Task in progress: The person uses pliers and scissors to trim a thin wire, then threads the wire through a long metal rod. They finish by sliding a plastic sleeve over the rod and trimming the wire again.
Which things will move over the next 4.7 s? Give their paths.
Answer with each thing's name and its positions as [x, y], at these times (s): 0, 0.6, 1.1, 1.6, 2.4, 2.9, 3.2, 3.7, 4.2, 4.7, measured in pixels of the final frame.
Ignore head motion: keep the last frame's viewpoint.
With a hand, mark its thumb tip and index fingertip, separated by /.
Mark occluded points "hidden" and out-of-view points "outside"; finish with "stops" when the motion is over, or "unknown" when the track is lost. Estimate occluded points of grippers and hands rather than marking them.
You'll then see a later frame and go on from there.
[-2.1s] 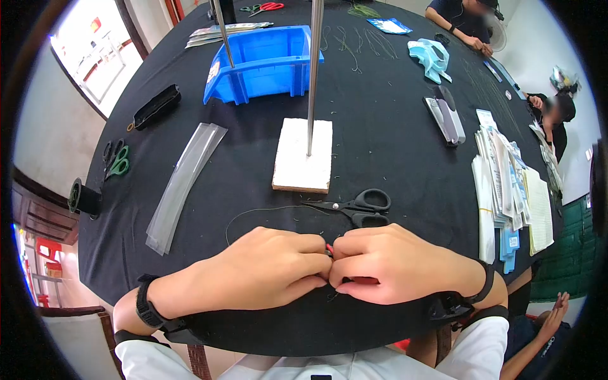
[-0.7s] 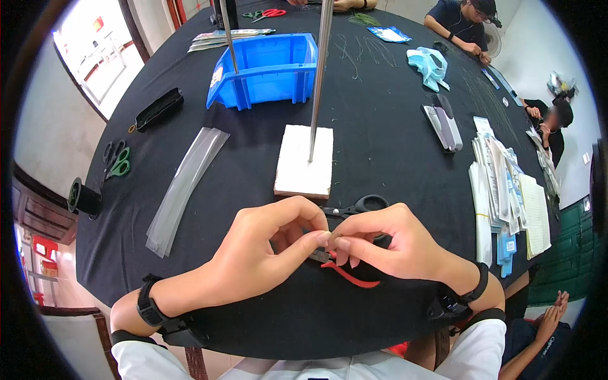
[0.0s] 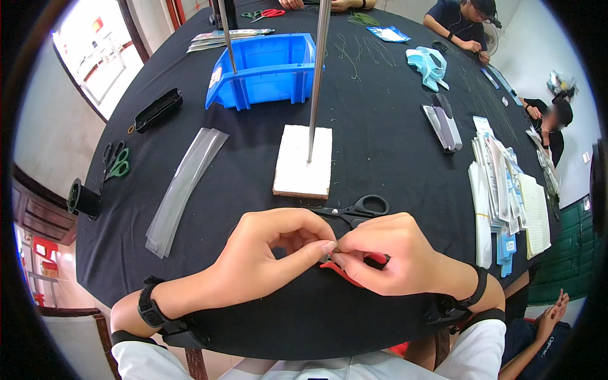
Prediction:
black-handled scissors: [352, 212] [352, 212] [352, 212] [352, 212] [367, 219] [361, 242] [358, 245] [363, 236] [364, 191] [363, 185]
thin green wire: [335, 247] [330, 246] [335, 243] [334, 238] [317, 216] [318, 217] [318, 217] [304, 198] [328, 233] [336, 243]
left hand: [329, 249]/[330, 241] [326, 244]/[331, 226] [322, 246]/[325, 235] [318, 241]/[321, 234] [300, 216]/[302, 210] [303, 222]/[304, 213] [304, 221]/[303, 212] [287, 207]/[288, 200] [309, 236]/[316, 226] [316, 245]/[322, 236]
right hand: [345, 258]/[348, 256] [348, 250]/[342, 246] [345, 246]/[352, 212] [348, 242]/[354, 208] [386, 244]/[377, 228] [367, 286]/[356, 253] [362, 286]/[355, 256] [364, 281]/[358, 254] [387, 210]/[389, 180] [350, 249]/[349, 238]

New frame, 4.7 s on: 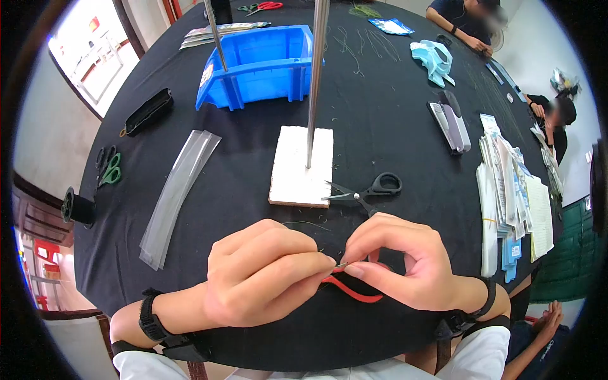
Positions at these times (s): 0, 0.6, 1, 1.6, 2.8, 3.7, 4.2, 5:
left hand: [315, 266]/[322, 261] [317, 277]/[327, 272] [318, 276]/[329, 269] [313, 281]/[329, 270] [325, 275]/[326, 268] [325, 276]/[326, 269] stops
right hand: [352, 271]/[352, 260] [357, 275]/[355, 269] [358, 275]/[354, 272] [357, 270]/[347, 274] [360, 272]/[352, 270] [354, 270]/[352, 265] [354, 272]/[352, 267] [351, 275]/[346, 271]

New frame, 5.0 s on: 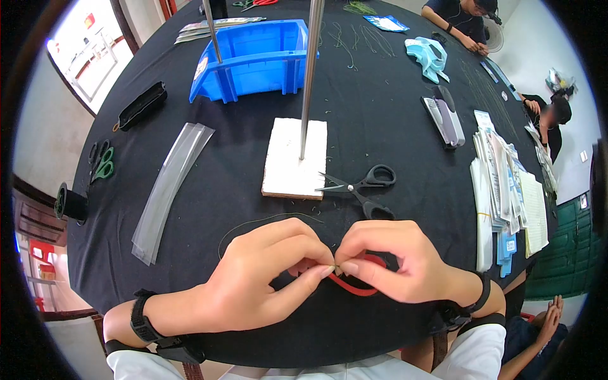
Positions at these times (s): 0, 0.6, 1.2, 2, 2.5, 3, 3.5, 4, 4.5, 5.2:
thin green wire: [336, 269] [327, 248] [329, 253] [333, 259] [330, 265] [332, 262] [334, 270] [333, 263] [334, 268] [334, 271]
left hand: [322, 272]/[324, 263] [313, 254]/[311, 246] [316, 256]/[317, 249] [320, 261]/[320, 256] [323, 269]/[320, 268] [321, 264]/[318, 261] [321, 272]/[325, 269] [318, 268]/[317, 266] [318, 272]/[320, 269] [317, 275]/[326, 267]
right hand: [347, 267]/[342, 263] [345, 251]/[342, 248] [341, 256]/[334, 256] [341, 258]/[341, 255] [343, 272]/[342, 261] [346, 259]/[341, 258] [342, 271]/[338, 270] [350, 258]/[343, 254] [347, 268]/[341, 266] [343, 270]/[337, 271]

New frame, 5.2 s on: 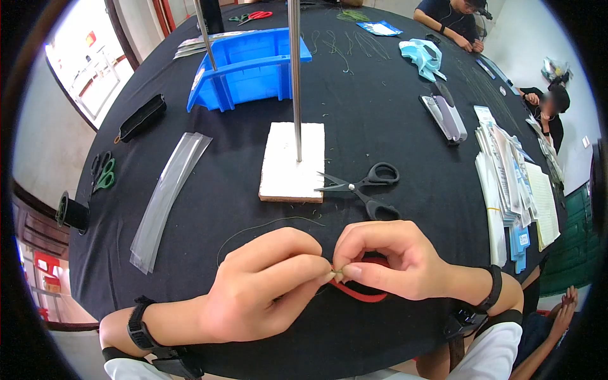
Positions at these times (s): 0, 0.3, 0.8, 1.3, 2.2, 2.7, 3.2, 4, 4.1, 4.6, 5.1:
left hand: [317, 279]/[326, 269] [316, 282]/[328, 273] [310, 294]/[326, 293] [312, 288]/[322, 277] [319, 278]/[327, 273] [316, 275]/[326, 270] [316, 282]/[325, 272] [325, 274]/[329, 275] [325, 272]/[329, 273] [326, 269]/[329, 270] [329, 275]/[335, 276]
right hand: [346, 273]/[340, 274] [349, 274]/[342, 275] [348, 282]/[344, 290] [347, 273]/[338, 283] [346, 274]/[338, 269] [346, 271]/[338, 269] [347, 274]/[340, 272] [351, 266]/[340, 266] [350, 260]/[341, 261] [347, 268]/[340, 269] [354, 272]/[346, 273]

